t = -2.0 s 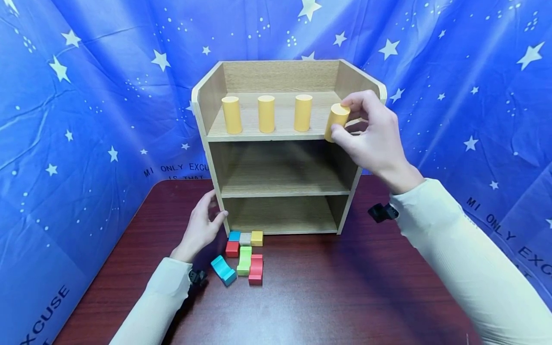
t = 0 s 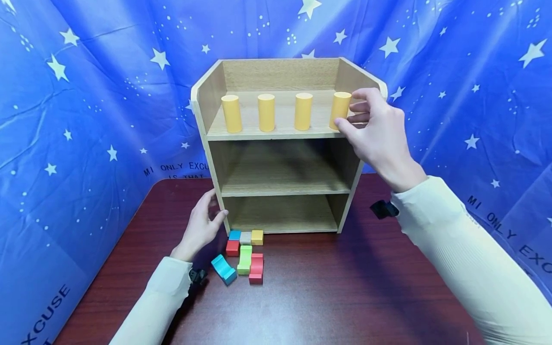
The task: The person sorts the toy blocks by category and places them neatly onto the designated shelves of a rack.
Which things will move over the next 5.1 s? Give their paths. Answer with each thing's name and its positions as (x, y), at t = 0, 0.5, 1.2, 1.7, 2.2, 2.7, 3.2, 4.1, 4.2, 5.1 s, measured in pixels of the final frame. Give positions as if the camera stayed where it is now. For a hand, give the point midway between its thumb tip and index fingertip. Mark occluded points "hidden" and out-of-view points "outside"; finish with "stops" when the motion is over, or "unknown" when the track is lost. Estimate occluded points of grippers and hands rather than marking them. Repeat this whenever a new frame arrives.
right hand: (349, 108) (359, 114) (345, 142) (324, 167) (306, 188) (289, 204) (283, 210) (272, 225) (270, 228) (257, 254)

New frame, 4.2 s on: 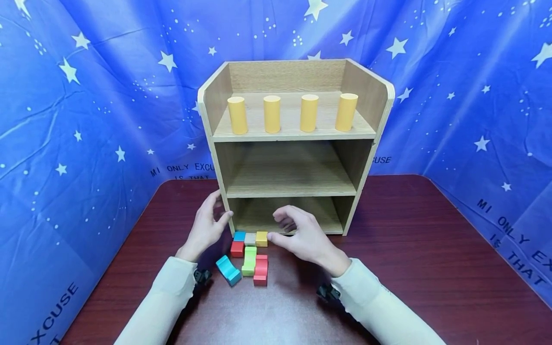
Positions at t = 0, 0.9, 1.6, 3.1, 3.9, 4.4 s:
right hand: (275, 229) (261, 256) (259, 272) (265, 273) (269, 274) (273, 276)

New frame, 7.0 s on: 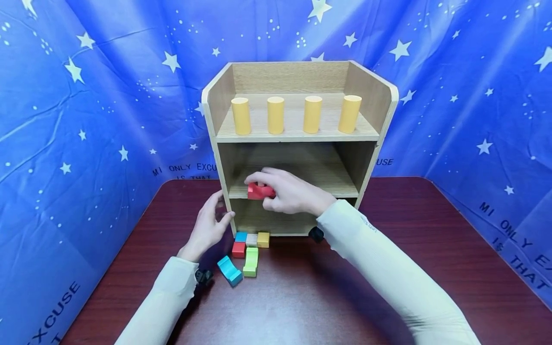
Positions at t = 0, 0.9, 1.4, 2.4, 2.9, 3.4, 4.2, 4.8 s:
red arch block: (261, 192) (255, 183) stops
right hand: (259, 192) (253, 183) (253, 184) (258, 179) (260, 194) (259, 215) (251, 249) (250, 260)

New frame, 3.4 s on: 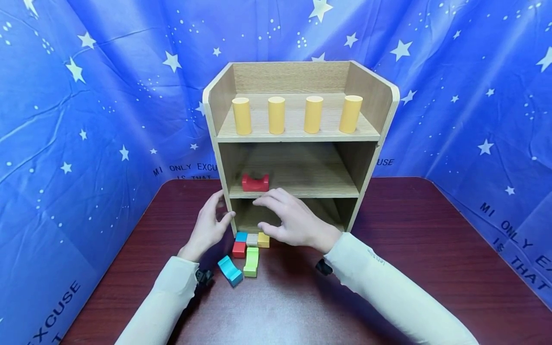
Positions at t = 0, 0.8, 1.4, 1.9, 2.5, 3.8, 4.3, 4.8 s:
right hand: (260, 215) (251, 249) (251, 260) (251, 264) (253, 264) (257, 270) stops

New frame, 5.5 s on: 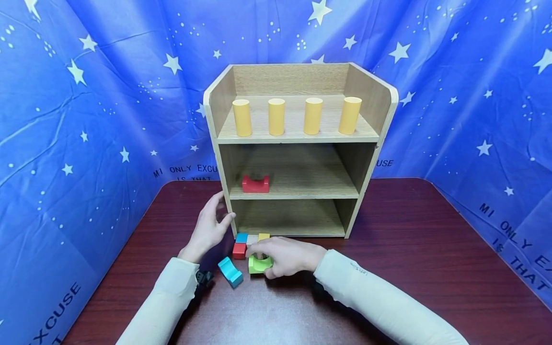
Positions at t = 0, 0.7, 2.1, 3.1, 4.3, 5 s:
green arch block: (260, 265) (270, 242) (290, 187) stops
right hand: (261, 268) (268, 242) (290, 186) (291, 183) (292, 177) (292, 192)

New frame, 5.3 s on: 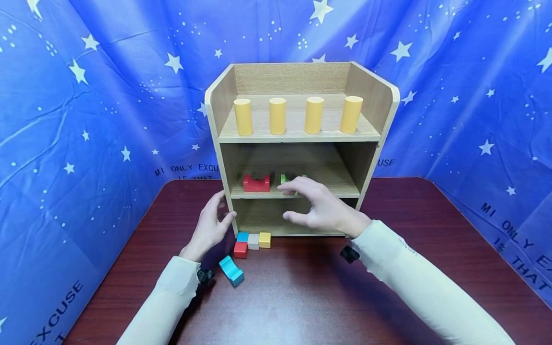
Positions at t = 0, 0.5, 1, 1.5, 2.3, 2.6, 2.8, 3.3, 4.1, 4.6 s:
right hand: (285, 204) (267, 222) (252, 239) (240, 255) (230, 268) (226, 271) (227, 274) (233, 276) (240, 278) (241, 279)

